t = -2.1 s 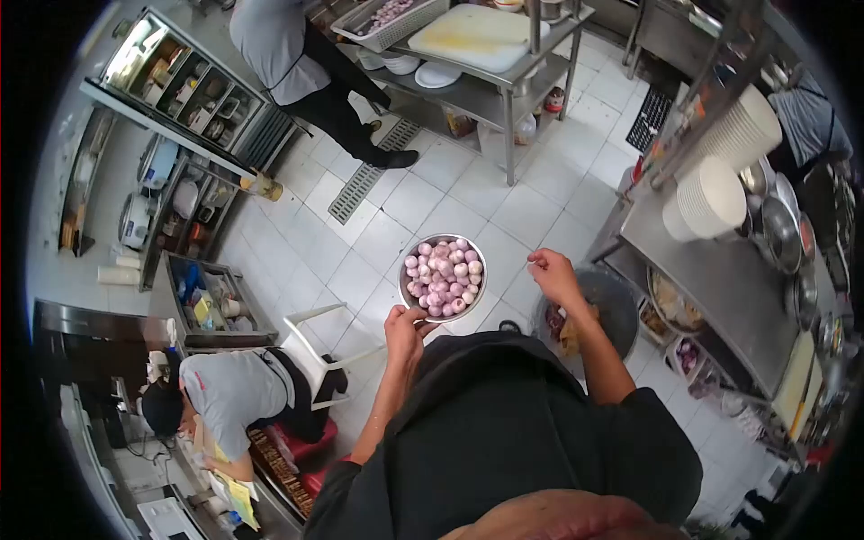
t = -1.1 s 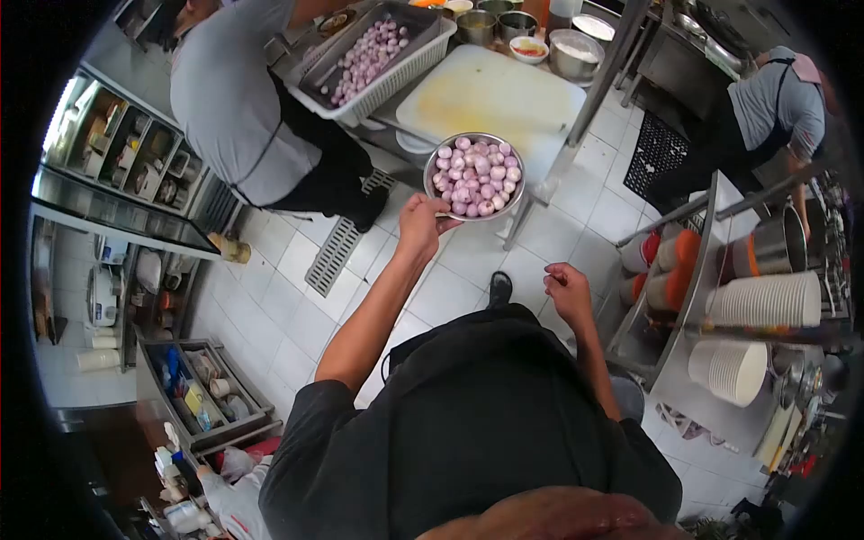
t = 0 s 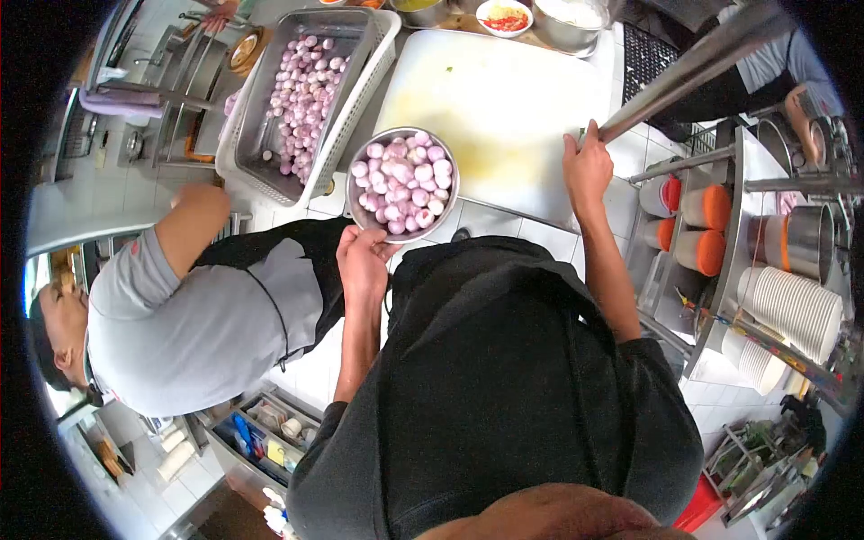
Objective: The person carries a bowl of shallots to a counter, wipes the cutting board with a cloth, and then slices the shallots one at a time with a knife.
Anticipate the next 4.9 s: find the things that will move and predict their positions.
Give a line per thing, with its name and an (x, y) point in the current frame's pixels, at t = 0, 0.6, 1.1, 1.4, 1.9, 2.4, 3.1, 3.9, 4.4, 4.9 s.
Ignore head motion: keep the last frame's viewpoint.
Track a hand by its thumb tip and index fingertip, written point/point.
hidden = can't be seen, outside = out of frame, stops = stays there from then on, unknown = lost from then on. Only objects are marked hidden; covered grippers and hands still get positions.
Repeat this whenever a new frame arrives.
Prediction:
steel bowl of peeled shallots: (402, 184) (406, 179) (426, 174) (444, 195) (443, 306) (513, 418) (656, 496) (762, 422) (781, 399) (787, 393)
left hand: (378, 228)/(369, 230) (380, 226)/(373, 224) (380, 216)/(379, 214) (398, 235)/(398, 227) (401, 341)/(389, 335) (470, 430)/(464, 425) (631, 514)/(633, 511) (749, 442)/(749, 440) (769, 422)/(769, 418) (772, 412)/(766, 406)
right hand: (573, 136)/(585, 133) (638, 248)/(642, 248) (639, 388)/(640, 388) (608, 397)/(610, 395) (587, 430)/(586, 429) (582, 442)/(582, 432) (517, 512)/(516, 514) (612, 517)/(612, 512) (691, 504)/(694, 499) (796, 433)/(798, 427)

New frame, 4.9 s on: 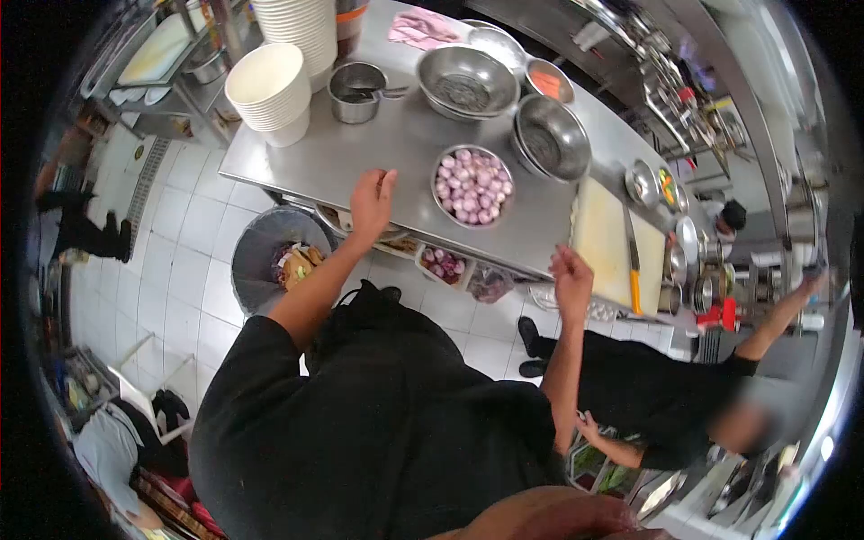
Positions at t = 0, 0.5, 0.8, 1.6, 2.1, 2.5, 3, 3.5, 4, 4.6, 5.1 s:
pink cloth: (423, 28) (423, 28) (423, 28) (560, 92) (660, 172) (618, 221) (601, 227) (602, 222) (604, 238) stops
left hand: (393, 175)/(386, 179) (387, 166)/(377, 170) (388, 166)/(377, 169) (390, 164)/(379, 168) (396, 168)/(386, 169) (396, 168)/(386, 171) (389, 172)/(379, 171) (357, 237)/(344, 230) (365, 463)/(361, 467) (279, 411)/(288, 413) (290, 424)/(292, 429)
right hand: (557, 257)/(556, 248) (484, 32)/(481, 29) (435, 21)/(435, 15) outside (683, 160)/(678, 155) (632, 211)/(635, 201) (604, 226)/(612, 217) (588, 231)/(601, 220) (438, 326)/(436, 313) (388, 346)/(387, 333) (406, 345)/(406, 334)

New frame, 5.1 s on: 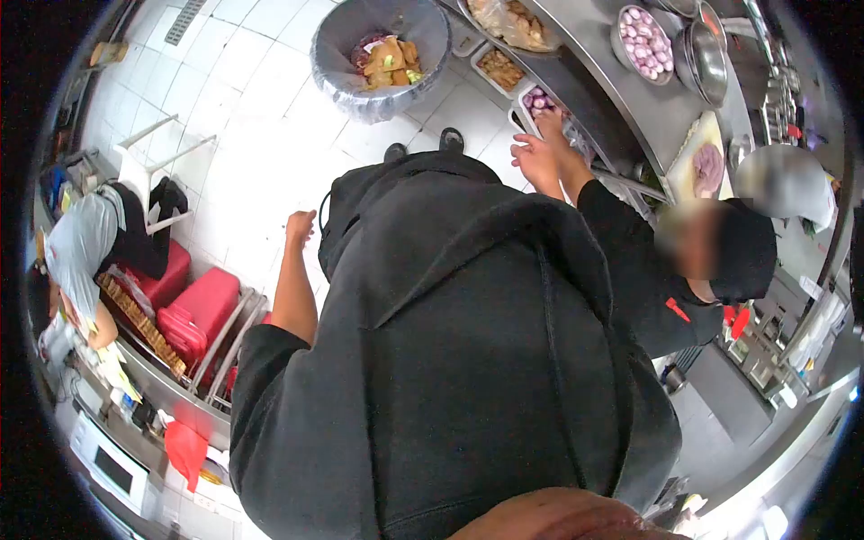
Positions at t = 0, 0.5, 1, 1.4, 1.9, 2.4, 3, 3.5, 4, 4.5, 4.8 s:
left hand: (316, 209)/(314, 217) (326, 164)/(323, 167) (320, 177)/(312, 182) (324, 167)/(321, 174) (325, 171)/(321, 176) (327, 165)/(324, 170) (335, 166)/(331, 169) (336, 169)/(333, 172) (337, 171)/(333, 175) (343, 163)/(337, 166) (334, 164)/(333, 168)
right hand: (512, 148)/(513, 139) (510, 148)/(510, 137) (518, 155)/(520, 145) (516, 151)/(517, 141) (518, 154)/(517, 144) (518, 154)/(518, 144) (520, 151)/(519, 142) (521, 156)/(520, 147) (512, 154)/(511, 145) (554, 103)/(549, 104) unknown

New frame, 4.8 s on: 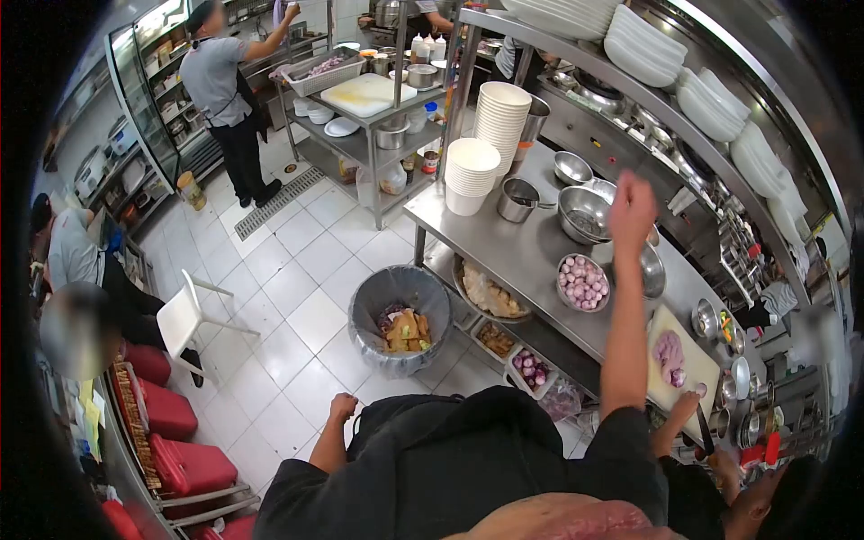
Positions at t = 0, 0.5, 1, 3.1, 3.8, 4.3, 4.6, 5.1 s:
left hand: (356, 399)/(355, 402) (346, 430)/(346, 436) (341, 396)/(344, 402) (360, 404)/(354, 408) (360, 402)/(353, 405) (361, 400)/(355, 405) (338, 314)/(344, 320) unknown
right hand: (621, 182)/(622, 185) (645, 94)/(655, 87) stops

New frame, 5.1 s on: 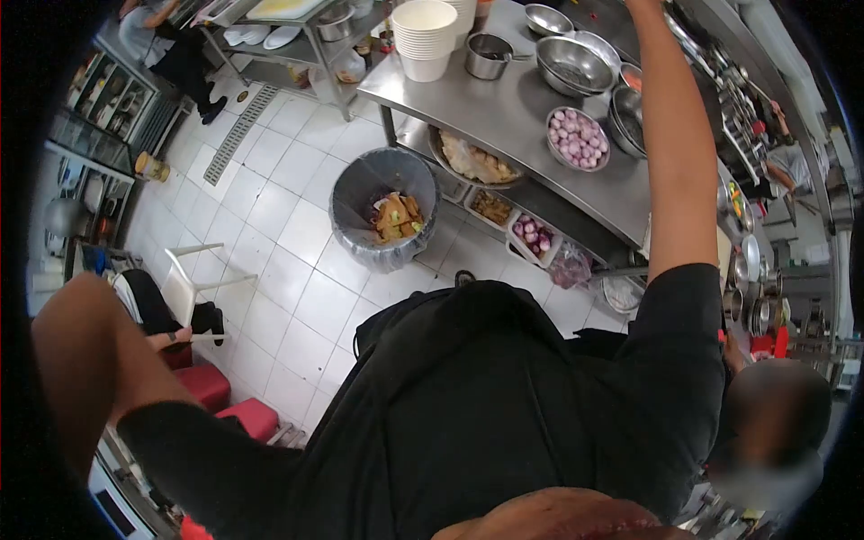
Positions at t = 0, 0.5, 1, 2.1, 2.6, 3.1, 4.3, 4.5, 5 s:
small empty steel bowl: (548, 20) (548, 20) (548, 20) (548, 20) (547, 11) (550, 2) (779, 225) (780, 249) (785, 294)

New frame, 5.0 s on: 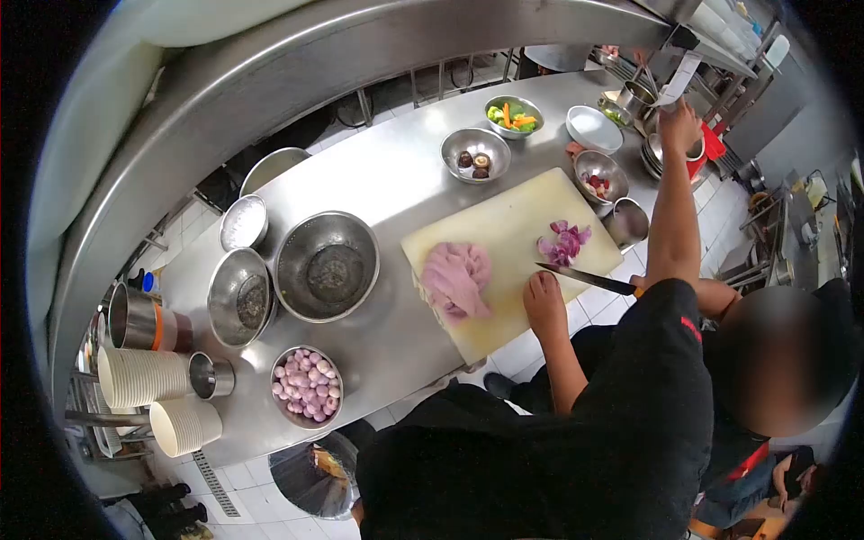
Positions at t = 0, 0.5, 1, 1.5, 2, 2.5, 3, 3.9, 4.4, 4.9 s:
left hand: (373, 487)/(369, 486) (370, 497)/(368, 494) (360, 522)/(357, 519) (367, 539)/(366, 536) (319, 538)/(327, 535) unknown
right hand: (667, 109)/(678, 92) (683, 132)/(688, 122) unknown

